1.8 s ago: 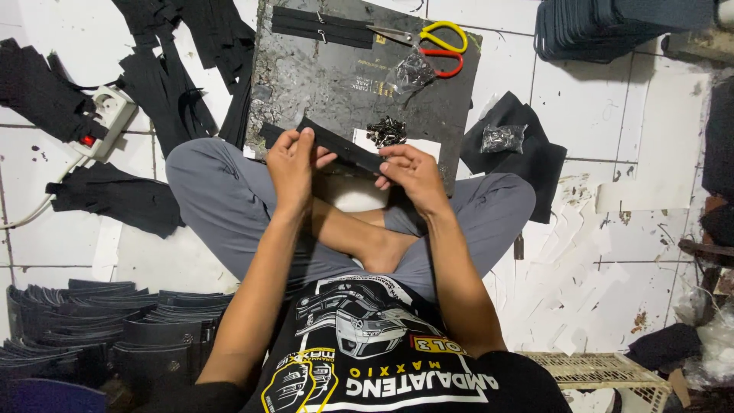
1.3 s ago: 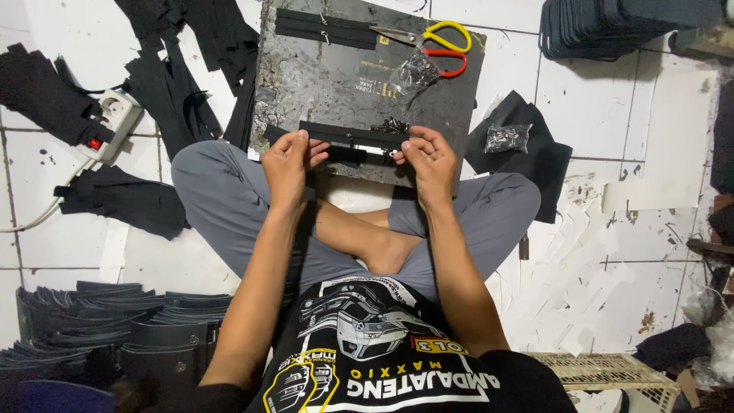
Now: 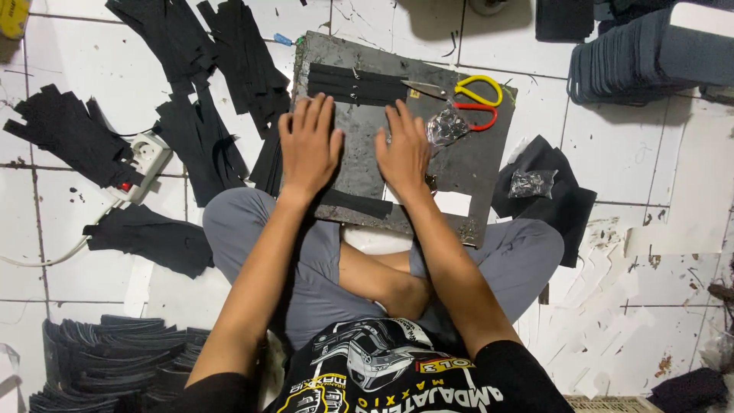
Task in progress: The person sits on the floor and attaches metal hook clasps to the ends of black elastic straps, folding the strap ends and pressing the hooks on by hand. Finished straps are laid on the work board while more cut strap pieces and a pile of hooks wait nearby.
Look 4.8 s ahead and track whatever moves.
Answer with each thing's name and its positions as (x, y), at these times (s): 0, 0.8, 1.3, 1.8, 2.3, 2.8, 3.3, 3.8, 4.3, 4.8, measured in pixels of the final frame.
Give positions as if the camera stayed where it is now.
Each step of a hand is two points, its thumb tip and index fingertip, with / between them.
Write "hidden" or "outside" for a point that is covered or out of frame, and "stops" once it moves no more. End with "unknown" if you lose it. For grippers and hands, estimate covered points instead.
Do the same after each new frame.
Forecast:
black strap: (351, 203) (351, 203) (343, 213) (351, 202) (377, 192) (405, 238) (408, 236) stops
left hand: (340, 127)/(333, 98) (345, 136)/(337, 108) (312, 163)/(311, 147) (342, 205)/(351, 205) (367, 175)/(369, 180) (401, 210)/(400, 216) (398, 208)/(397, 209) (397, 199)/(400, 203) stops
right hand: (384, 129)/(387, 108) (377, 138)/(388, 117) (361, 207)/(362, 190) (371, 196)/(369, 192) (387, 217)/(394, 194) (413, 191)/(412, 187) (409, 204)/(408, 198) (407, 205)/(408, 197) (407, 200)/(408, 196) (410, 199)/(407, 198)

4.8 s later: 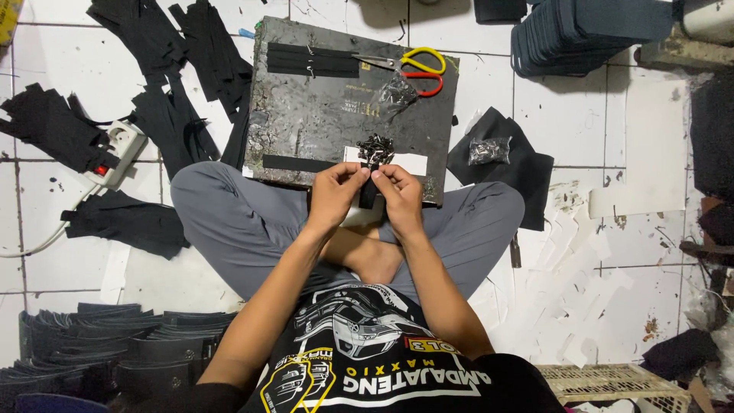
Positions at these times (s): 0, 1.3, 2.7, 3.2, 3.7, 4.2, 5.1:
black strap: (368, 192) (350, 189) (351, 188) (350, 189) (348, 180) (349, 178) (354, 178)
small metal clasp: hidden hidden (385, 147) (375, 158) (363, 167) (364, 168) (366, 172)
left hand: (368, 174)/(368, 174) (349, 166)/(348, 164) (352, 171)/(355, 162) (350, 169)/(353, 157) (351, 174)/(362, 168) (351, 171)/(360, 164) (359, 182)/(358, 167)
right hand: (375, 173)/(373, 173) (395, 162)/(394, 152) (390, 154)/(387, 147) (387, 157)/(379, 151) (369, 170)/(366, 160) (370, 169)/(369, 164) (373, 173)/(374, 166)

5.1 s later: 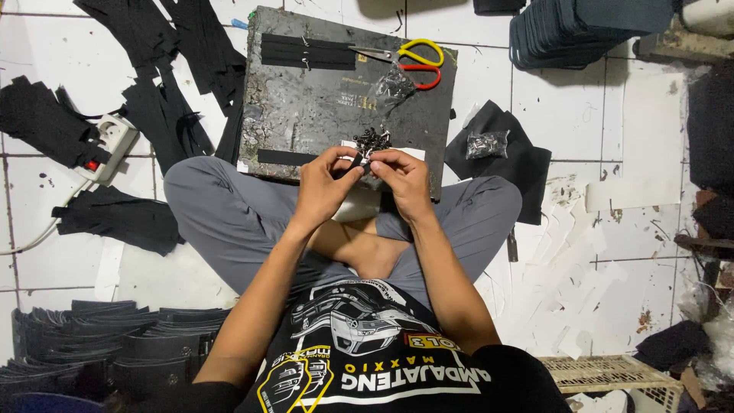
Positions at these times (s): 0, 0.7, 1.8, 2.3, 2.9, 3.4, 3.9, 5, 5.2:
black strap: (354, 170) (355, 170) (358, 175) (359, 181) (361, 178) (358, 182) (360, 190) (362, 181) (364, 182)
left hand: (359, 174)/(359, 159) (358, 176)/(359, 161) (356, 166)/(357, 166) (355, 172)/(357, 172) (359, 176)/(358, 170) (359, 179)/(359, 176) (365, 183)/(365, 181) (367, 174)/(366, 169) (365, 175)/(367, 171)
right hand: (374, 164)/(374, 158) (375, 164)/(374, 158) (369, 165)/(367, 158) (368, 170)/(364, 165) (366, 172)/(366, 158) (377, 166)/(375, 160) (369, 173)/(367, 171) (374, 161)/(371, 155) (374, 161)/(371, 158)

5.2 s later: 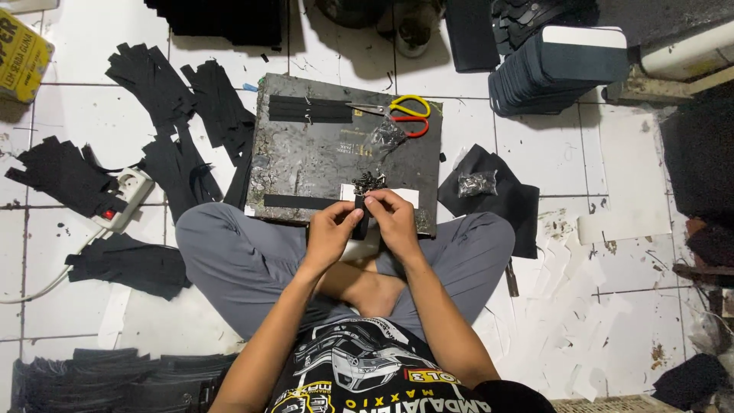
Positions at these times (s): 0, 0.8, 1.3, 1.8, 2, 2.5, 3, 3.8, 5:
black strap: (359, 220) (359, 219) (358, 216) (350, 212) (351, 212) (352, 210) (354, 218) (352, 214) (349, 204)
left hand: (360, 213)/(362, 210) (357, 210)/(358, 209) (357, 211)/(357, 210) (341, 201)/(346, 194) (341, 201)/(346, 193) (355, 207)/(353, 200) (354, 207)/(355, 206) (353, 208)/(356, 208) (326, 181)/(331, 180)
right hand: (368, 201)/(365, 198) (360, 204)/(361, 202) (362, 204)/(361, 204) (365, 210)/(361, 193) (359, 216)/(361, 193) (364, 200)/(362, 188) (354, 199)/(356, 204) (368, 195)/(361, 197) (353, 211)/(352, 203)

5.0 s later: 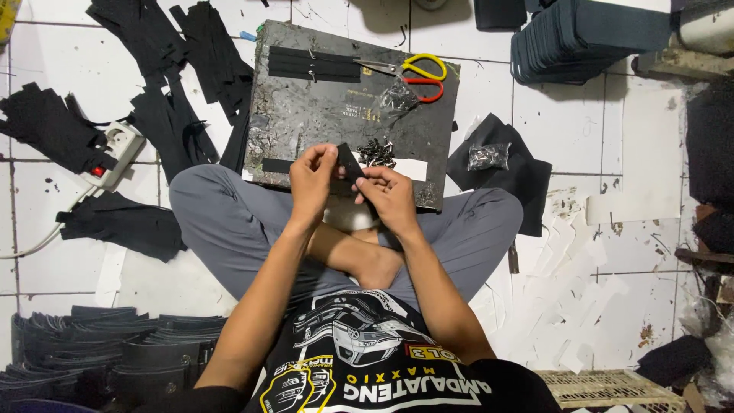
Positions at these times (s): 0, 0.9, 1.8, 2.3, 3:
black strap: (356, 176) (371, 171) (346, 174) stops
left hand: (332, 150)/(337, 150) (329, 151)/(347, 147) (323, 153)/(326, 157) (331, 162)/(329, 165) (321, 162)/(321, 168)

